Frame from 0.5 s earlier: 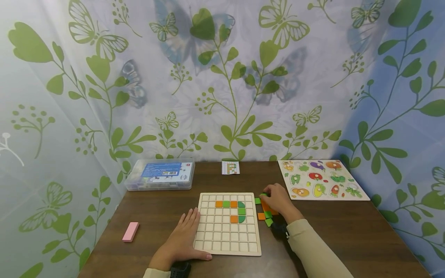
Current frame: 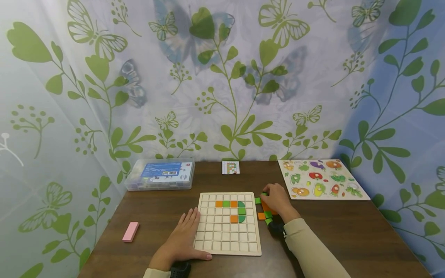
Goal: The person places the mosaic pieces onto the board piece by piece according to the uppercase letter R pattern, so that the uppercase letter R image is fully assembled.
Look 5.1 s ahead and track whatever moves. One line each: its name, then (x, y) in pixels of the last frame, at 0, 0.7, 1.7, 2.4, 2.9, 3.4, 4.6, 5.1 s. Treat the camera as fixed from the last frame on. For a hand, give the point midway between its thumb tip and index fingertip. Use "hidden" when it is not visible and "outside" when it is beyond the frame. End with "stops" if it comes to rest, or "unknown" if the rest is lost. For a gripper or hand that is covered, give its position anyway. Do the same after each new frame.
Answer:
green square mosaic tile: (264, 195) (265, 194) (250, 203) (234, 213) (228, 217) stops
right hand: (266, 195) (266, 195) (252, 203) (235, 214) (228, 219) (226, 220) (242, 215) (260, 213)

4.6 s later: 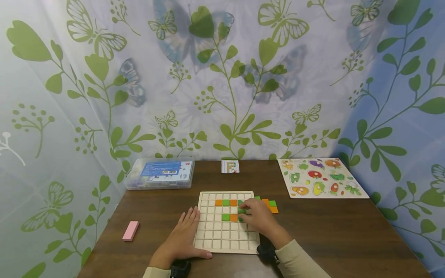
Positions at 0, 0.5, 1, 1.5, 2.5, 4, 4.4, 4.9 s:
green square mosaic tile: (268, 222) (268, 222) (268, 222) (268, 222) (268, 222) (262, 220) (253, 217) (235, 213)
right hand: (242, 213) (259, 211) (269, 212) (270, 218) (271, 225) (265, 222) (254, 220) (236, 215)

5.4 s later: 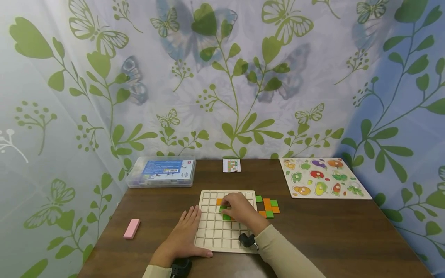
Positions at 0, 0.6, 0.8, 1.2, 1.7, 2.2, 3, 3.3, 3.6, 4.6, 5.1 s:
right hand: (224, 212) (220, 210) (220, 210) (220, 211) (226, 208) (242, 205) (274, 205) (277, 207) (278, 210) stops

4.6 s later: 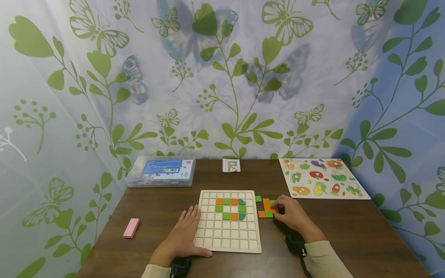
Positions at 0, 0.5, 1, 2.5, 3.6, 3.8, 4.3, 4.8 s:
orange square mosaic tile: (274, 210) (274, 211) (275, 211) (240, 211) (218, 216) stops
right hand: (276, 213) (276, 212) (276, 213) (240, 215) (219, 219) (219, 219) (219, 219) (225, 217)

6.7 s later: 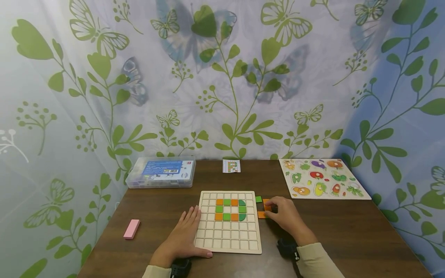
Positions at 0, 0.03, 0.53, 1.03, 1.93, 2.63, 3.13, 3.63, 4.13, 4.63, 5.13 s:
green square mosaic tile: (268, 215) (268, 215) (268, 215) (268, 214) (267, 216) (267, 215) (268, 215) (264, 214) (256, 212) (247, 214) (238, 216)
right hand: (269, 211) (269, 211) (270, 213) (270, 215) (270, 218) (270, 218) (270, 216) (265, 216) (258, 215) (249, 216) (239, 218)

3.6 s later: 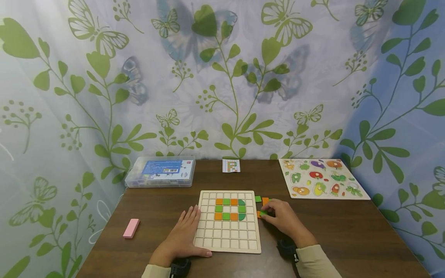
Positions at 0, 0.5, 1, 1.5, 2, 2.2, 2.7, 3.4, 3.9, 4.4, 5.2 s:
green square mosaic tile: (264, 214) (256, 212) (247, 213) (237, 216) (231, 218) (229, 219) (222, 222) (218, 224) stops
right hand: (265, 215) (258, 214) (249, 215) (239, 218) (233, 221) (230, 222) (224, 225) (219, 227) (219, 228) (218, 227) (227, 221)

